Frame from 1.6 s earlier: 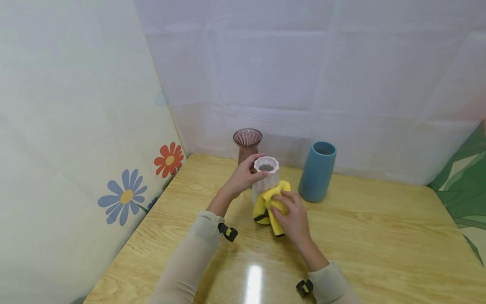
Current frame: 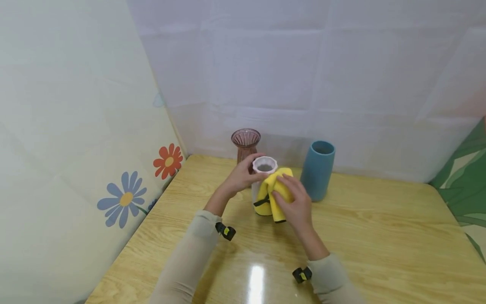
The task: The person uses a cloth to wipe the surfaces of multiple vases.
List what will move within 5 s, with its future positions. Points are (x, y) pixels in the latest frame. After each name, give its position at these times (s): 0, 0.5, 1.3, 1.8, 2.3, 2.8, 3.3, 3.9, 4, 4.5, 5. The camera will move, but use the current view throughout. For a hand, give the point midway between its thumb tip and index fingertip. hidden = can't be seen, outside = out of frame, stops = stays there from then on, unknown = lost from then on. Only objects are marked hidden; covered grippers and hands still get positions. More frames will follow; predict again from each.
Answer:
yellow cloth: (274, 193) (273, 198) (273, 209) (280, 196) (277, 191) (276, 193) (276, 195) (276, 200) (275, 201) (274, 206) (279, 207)
right hand: (267, 186) (267, 191) (268, 202) (273, 191) (270, 184) (268, 186) (268, 188) (269, 194) (268, 195) (267, 201) (274, 200)

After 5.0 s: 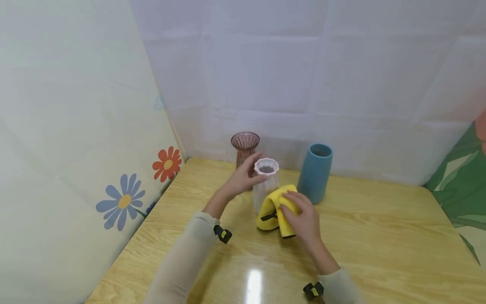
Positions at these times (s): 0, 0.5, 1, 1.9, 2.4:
yellow cloth: (278, 209) (279, 195) (277, 195) (275, 206) (275, 211)
right hand: (273, 201) (272, 189) (268, 189) (268, 200) (266, 207)

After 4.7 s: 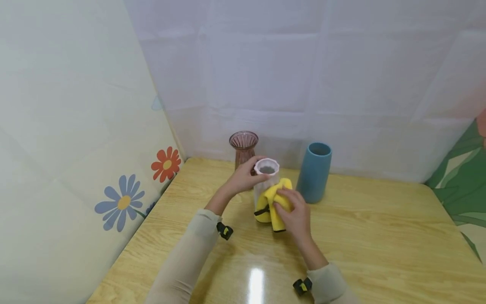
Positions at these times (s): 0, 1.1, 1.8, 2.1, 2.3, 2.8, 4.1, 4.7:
yellow cloth: (274, 203) (277, 210) (278, 192) (276, 194) (276, 196) (275, 200) (278, 206) (276, 194)
right hand: (267, 198) (272, 201) (270, 186) (268, 188) (268, 189) (268, 194) (273, 199) (269, 189)

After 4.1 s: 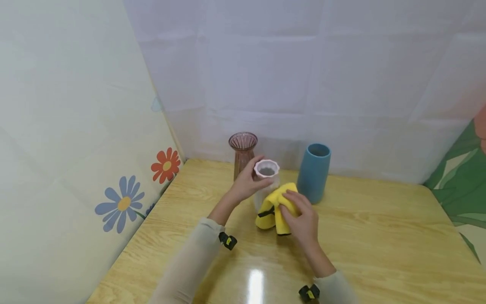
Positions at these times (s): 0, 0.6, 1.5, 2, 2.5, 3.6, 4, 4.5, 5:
yellow cloth: (277, 207) (276, 194) (274, 203) (273, 208) (273, 212) (276, 194) (275, 196) (272, 203) (271, 208)
right hand: (272, 200) (268, 190) (266, 198) (265, 204) (267, 208) (267, 189) (266, 192) (264, 199) (263, 204)

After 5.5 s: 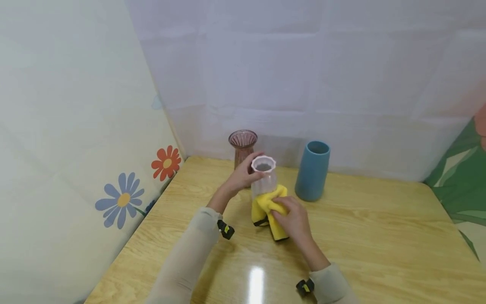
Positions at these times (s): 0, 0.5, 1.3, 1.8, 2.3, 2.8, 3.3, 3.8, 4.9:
yellow cloth: (270, 210) (282, 196) (274, 193) (273, 197) (272, 201) (272, 205) (276, 210) (279, 210) (292, 204)
right hand: (265, 206) (275, 191) (265, 188) (265, 192) (265, 198) (265, 202) (270, 205) (274, 204) (285, 201)

